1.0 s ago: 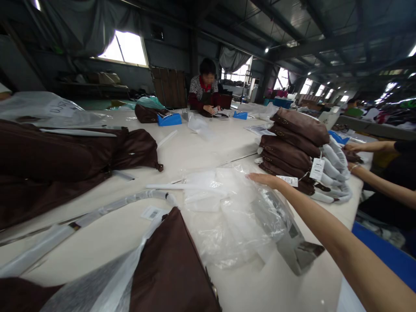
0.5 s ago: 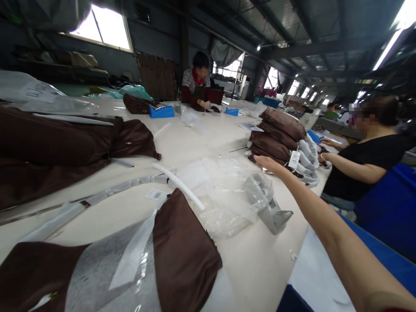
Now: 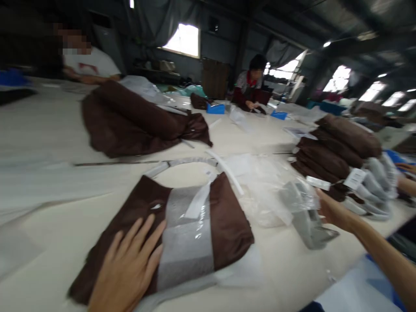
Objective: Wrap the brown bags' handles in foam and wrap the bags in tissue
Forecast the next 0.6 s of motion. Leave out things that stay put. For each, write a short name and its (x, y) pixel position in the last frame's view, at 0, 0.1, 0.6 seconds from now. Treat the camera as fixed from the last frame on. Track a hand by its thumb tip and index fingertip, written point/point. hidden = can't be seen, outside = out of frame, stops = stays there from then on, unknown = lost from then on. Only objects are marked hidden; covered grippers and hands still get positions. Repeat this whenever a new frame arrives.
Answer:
left hand: (157, 252)/(163, 225) (153, 256)/(157, 228) (178, 241)/(181, 215)
right hand: (313, 190)/(299, 201) (315, 187)/(311, 196) (184, 251)/(181, 220)

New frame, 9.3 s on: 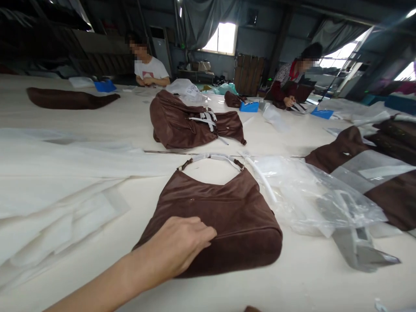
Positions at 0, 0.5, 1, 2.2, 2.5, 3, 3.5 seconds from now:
brown bag with foam-covered handle: (213, 221) (213, 221) (216, 226) (189, 241) (182, 257) (175, 255) (178, 256)

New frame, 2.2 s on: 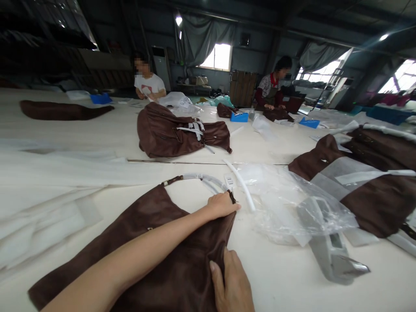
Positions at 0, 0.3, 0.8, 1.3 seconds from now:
brown bag with foam-covered handle: (156, 256) (145, 273) (138, 272) (141, 273)
left hand: (240, 207)/(230, 202) (227, 210)/(225, 212) (216, 203)/(218, 204) (215, 204)/(216, 207)
right hand: (217, 264)/(215, 251) (212, 265)/(206, 262) (222, 201)/(217, 199) (224, 227)/(225, 237)

